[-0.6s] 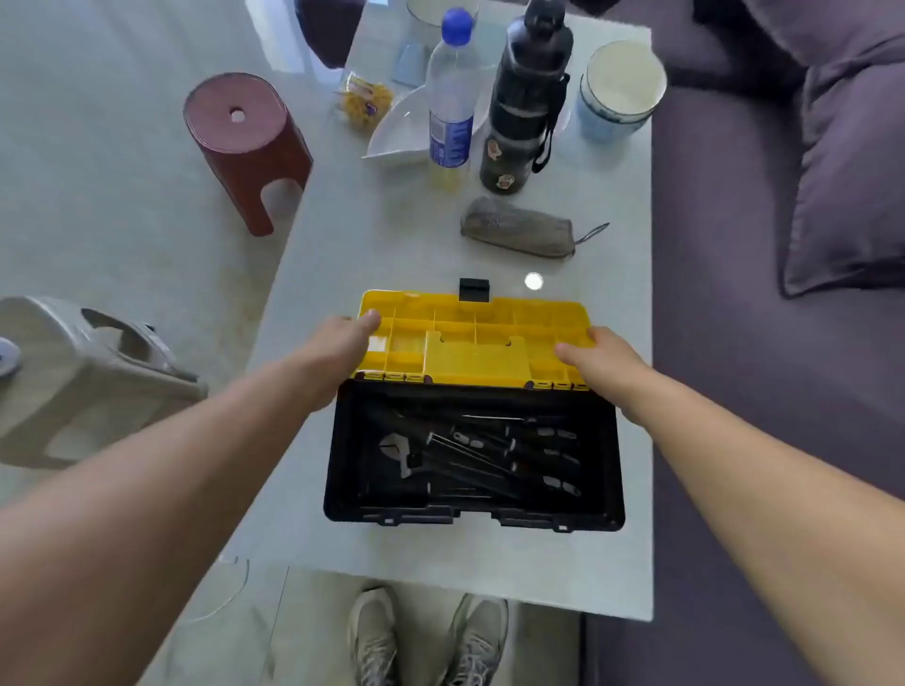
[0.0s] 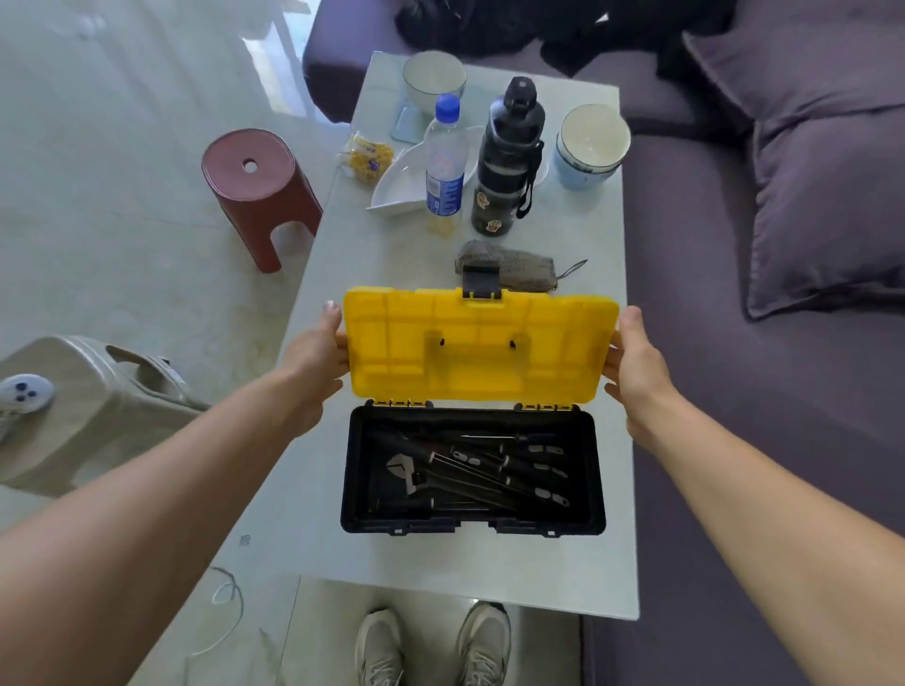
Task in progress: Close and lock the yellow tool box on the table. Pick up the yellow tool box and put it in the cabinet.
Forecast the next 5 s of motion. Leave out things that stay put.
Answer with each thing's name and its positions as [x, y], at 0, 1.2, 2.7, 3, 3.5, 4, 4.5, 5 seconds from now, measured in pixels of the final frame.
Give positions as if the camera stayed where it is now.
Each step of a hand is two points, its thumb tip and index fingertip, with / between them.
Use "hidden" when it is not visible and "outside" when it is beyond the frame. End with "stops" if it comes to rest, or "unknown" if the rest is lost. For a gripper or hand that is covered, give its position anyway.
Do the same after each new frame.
yellow and black tool box: [475, 421] [477, 469] [491, 483] outside hidden hidden hidden hidden
left hand: [334, 306]/[354, 341] [462, 510]/[483, 396] [569, 461]/[544, 452] unknown
right hand: [630, 306]/[603, 327] [498, 564]/[500, 557] [520, 621]/[512, 539] outside unknown

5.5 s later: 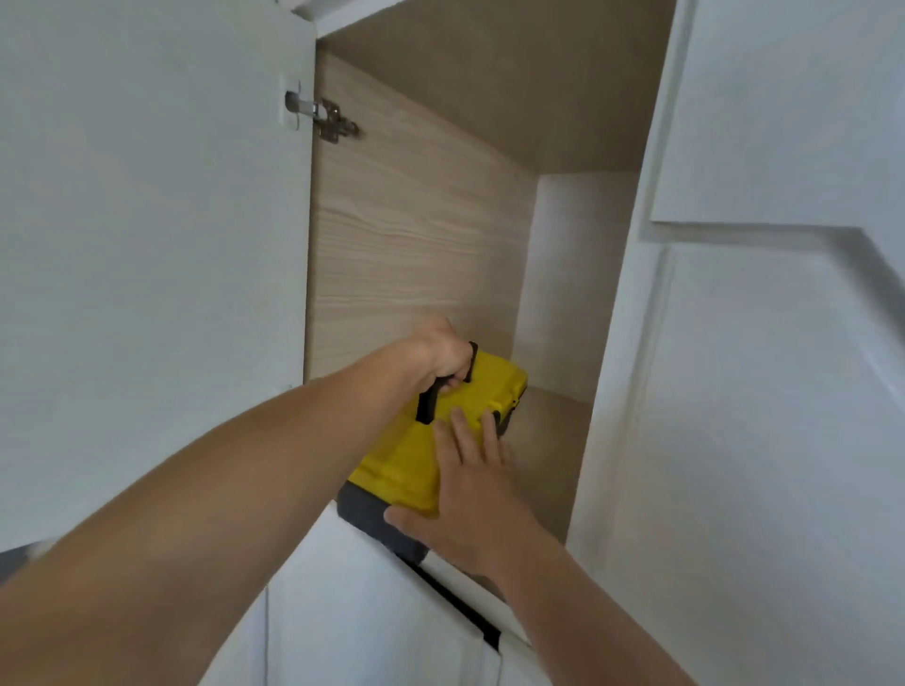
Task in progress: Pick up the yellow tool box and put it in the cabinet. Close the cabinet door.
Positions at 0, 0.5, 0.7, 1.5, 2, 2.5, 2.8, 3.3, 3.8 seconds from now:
yellow and black tool box: [428, 450] [470, 445] [472, 446] [471, 434] [479, 422] [479, 422] [479, 422] [479, 422] hidden
white cabinet door: [141, 240] [141, 240] [141, 240] [141, 240] [141, 240] [141, 240] outside outside [413, 270]
left hand: [451, 379]/[464, 373] [487, 378]/[493, 380] [489, 371]/[486, 375] [420, 402]/[420, 412] [179, 417]/[183, 389] outside outside outside outside/[464, 560]
right hand: [388, 505]/[440, 412] [432, 450]/[467, 401] [446, 445]/[472, 400] [442, 441]/[476, 401] [362, 478]/[387, 418] outside outside outside [446, 449]/[433, 388]

